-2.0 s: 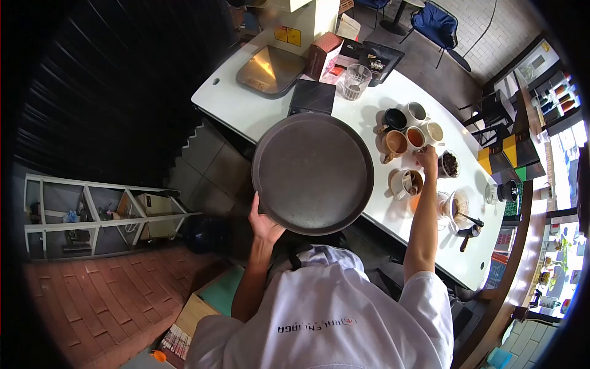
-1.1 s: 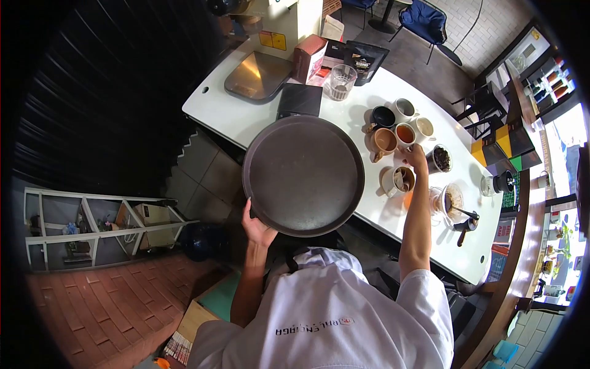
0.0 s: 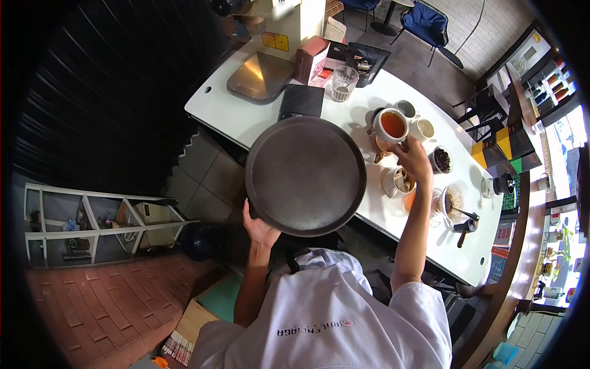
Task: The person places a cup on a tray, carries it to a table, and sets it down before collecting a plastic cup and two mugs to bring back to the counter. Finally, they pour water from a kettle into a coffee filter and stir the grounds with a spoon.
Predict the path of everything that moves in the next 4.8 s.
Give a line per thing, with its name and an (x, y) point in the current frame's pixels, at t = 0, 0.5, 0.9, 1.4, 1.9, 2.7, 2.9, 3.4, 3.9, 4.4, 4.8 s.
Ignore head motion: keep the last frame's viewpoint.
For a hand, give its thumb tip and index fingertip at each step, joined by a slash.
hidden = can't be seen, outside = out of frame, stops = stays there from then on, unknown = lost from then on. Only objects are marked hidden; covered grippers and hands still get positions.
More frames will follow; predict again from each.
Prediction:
round dark brown tray: (306, 176) (304, 176) (304, 176) (304, 177) (304, 177) (304, 178) (303, 179) (299, 179) (276, 190) (237, 201) (201, 187)
white teacup with tea: (391, 125) (322, 154) (302, 167) (300, 168) (300, 169) (299, 170) (299, 169) (293, 169) (267, 179) (225, 193) (192, 181)
left hand: (246, 200)/(270, 188) (238, 207)/(269, 192) (237, 208)/(271, 194) (239, 205)/(271, 192) (242, 204)/(272, 192) (256, 197)/(275, 190) (256, 197)/(276, 191) (252, 200)/(270, 192) (228, 215)/(243, 205) (198, 234)/(209, 224) (170, 226)/(178, 217)
right hand: (386, 143)/(398, 147) (323, 173)/(341, 171) (304, 185)/(321, 179) (311, 186)/(323, 172) (357, 165)/(367, 157) (358, 159)/(364, 161) (358, 159)/(364, 161) (357, 156)/(362, 160) (336, 161)/(341, 162) (291, 158)/(298, 162) (248, 141)/(253, 141)

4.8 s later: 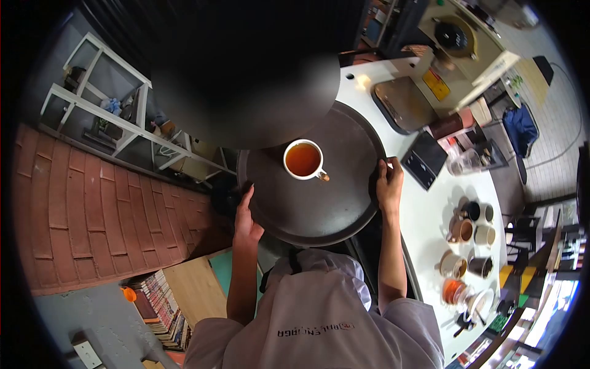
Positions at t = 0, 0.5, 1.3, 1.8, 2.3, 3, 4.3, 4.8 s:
round dark brown tray: (312, 173) (291, 108) (284, 31) (312, 10) (340, 2) (391, 11) (475, 60) (504, 91)
white teacup with tea: (303, 160) (282, 97) (282, 24) (313, 5) outside (393, 7) (480, 60) (507, 91)
left hand: (250, 188)/(262, 182) (235, 123)/(244, 122) (245, 32)/(255, 36) (282, 6)/(289, 10) outside outside/(378, 3) (471, 47)/(472, 53) (500, 77)/(500, 83)
right hand: (382, 162)/(384, 164) (356, 97)/(357, 97) (333, 32)/(337, 35) (349, 18)/(352, 20) (368, 16)/(369, 18) (411, 28)/(412, 29) (482, 73)/(481, 74) (509, 106)/(509, 106)

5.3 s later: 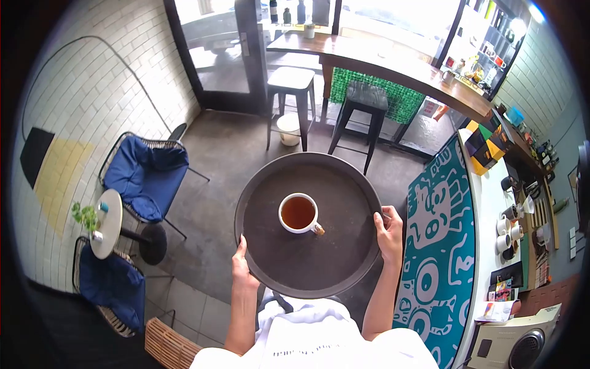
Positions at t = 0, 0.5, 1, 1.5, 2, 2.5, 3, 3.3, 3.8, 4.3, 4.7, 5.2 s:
round dark brown tray: (309, 225) (311, 155) (326, 108) (336, 80) (335, 70) (336, 69) (345, 70) (347, 70) (343, 71) (336, 72) (318, 77) (267, 102)
white teacup with tea: (299, 213) (302, 145) (322, 92) (341, 59) (388, 49) (402, 64) (399, 60) (397, 55) stops
clear plastic cup: hidden (384, 49) (384, 49) (384, 49) (384, 49) (384, 49) (384, 49) (384, 49) (385, 49) (381, 49) (371, 44) (323, 43)
left hand: (241, 238)/(255, 231) (255, 153)/(268, 152) (285, 105)/(294, 106) (300, 74)/(308, 77) (300, 64)/(306, 67) (304, 63)/(309, 66) (313, 63)/(318, 66) (315, 64)/(320, 66) (312, 67)/(317, 69) (305, 71)/(310, 72) (289, 82)/(293, 83) (240, 117)/(244, 116)
right hand: (376, 214)/(376, 214) (328, 146)/(330, 141) (330, 97)/(333, 104) (349, 62)/(348, 68) (395, 52)/(393, 58) (406, 67)/(403, 71) (402, 61)/(400, 65) (396, 57)/(402, 60) (377, 52)/(390, 52) (372, 50)/(387, 51) (363, 48)/(372, 45) (315, 51)/(322, 43)

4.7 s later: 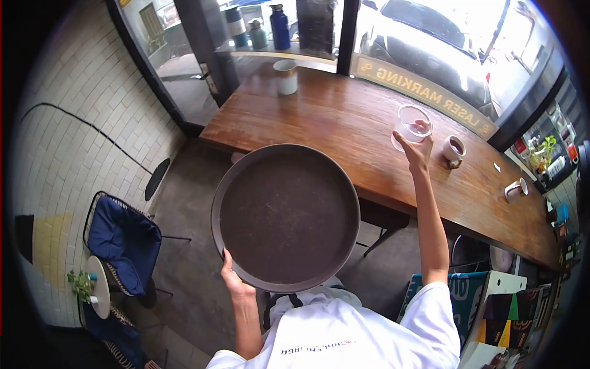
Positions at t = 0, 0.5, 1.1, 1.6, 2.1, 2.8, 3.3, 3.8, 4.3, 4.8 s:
round dark brown tray: (286, 218) (205, 257) (187, 279) (216, 259) (222, 259) (227, 257) (221, 263) (210, 253) (215, 247) (220, 225)
clear plastic cup: (412, 126) (284, 180) (237, 214) (267, 196) (280, 190) (275, 184) (246, 202) (190, 245) (194, 249) (206, 225)
left hand: (225, 249)/(237, 240) (171, 298)/(178, 286) (170, 316)/(174, 307) (196, 292)/(201, 284) (204, 290)/(209, 284) (208, 290)/(213, 283) (202, 296)/(208, 288) (187, 287)/(196, 277) (181, 277)/(192, 266) (178, 256)/(189, 247)
right hand: (393, 133)/(413, 122) (264, 201)/(288, 163) (231, 227)/(241, 212) (259, 203)/(272, 193) (270, 193)/(288, 184) (265, 186)/(281, 175) (242, 211)/(251, 200) (191, 262)/(191, 235) (195, 272)/(194, 233) (255, 157)/(270, 129)

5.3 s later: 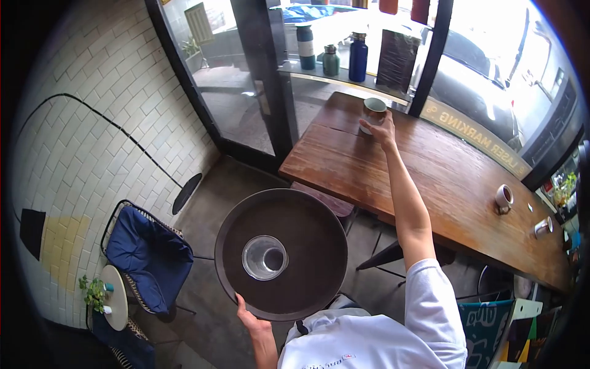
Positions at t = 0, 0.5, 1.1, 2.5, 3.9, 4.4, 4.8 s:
round dark brown tray: (281, 255) (264, 257) (236, 273) (264, 277) (263, 286) (250, 282) (247, 277)
clear plastic cup: (265, 257) (246, 263) (217, 281) (259, 287) (256, 296) (240, 292) (235, 285)
white mug with gold-brown rim: (372, 114) (369, 111) (292, 184) (334, 216) (300, 227) (248, 245) (233, 245)
left hand: (236, 293)/(247, 283) (230, 301)/(237, 289) (205, 313)/(213, 303) (243, 311)/(248, 304) (242, 324)/(247, 315) (230, 324)/(235, 313) (224, 317)/(229, 306)
right hand: (359, 122)/(381, 109) (356, 117)/(371, 104) (282, 201)/(287, 172) (328, 220)/(342, 215) (296, 236)/(299, 226) (248, 263)/(245, 238) (233, 263)/(230, 232)

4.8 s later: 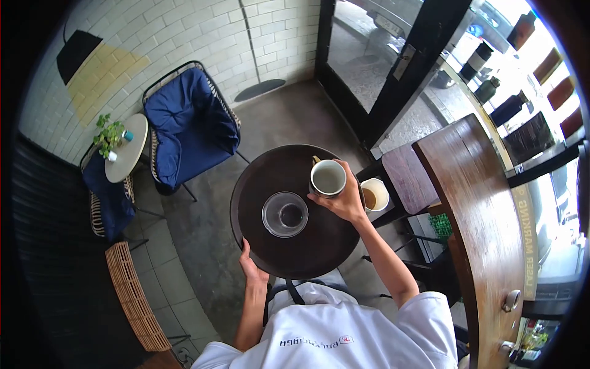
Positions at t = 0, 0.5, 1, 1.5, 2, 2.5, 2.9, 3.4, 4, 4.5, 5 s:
round dark brown tray: (297, 211) (319, 205) (373, 221) (441, 242) (466, 240) (474, 227) (476, 209) (486, 206) stops
clear plastic cup: (286, 215) (307, 205) (358, 211) (452, 223) (485, 225) (491, 216) (492, 196) (502, 196) stops
white mug with gold-brown rim: (327, 180) (350, 178) (412, 202) (476, 226) (496, 233) (501, 225) (501, 214) (510, 214) stops
left hand: (245, 238)/(256, 229) (253, 217)/(268, 211) (301, 202)/(317, 202) (385, 198)/(394, 203) (436, 202)/(433, 205) (459, 196)/(448, 194) (455, 175)/(449, 156) (469, 173)/(475, 160) (494, 293)/(499, 287) (500, 277)/(509, 265) (492, 263)/(499, 249)
right hand: (310, 196)/(328, 163) (333, 197)/(358, 160) (449, 259)/(466, 246) (485, 279)/(489, 268) (499, 275)/(499, 267) (496, 258)/(502, 253) (489, 254)/(501, 246) (497, 274)/(503, 273) (499, 355)/(500, 355) (506, 348)/(505, 346) (502, 351)/(494, 357)

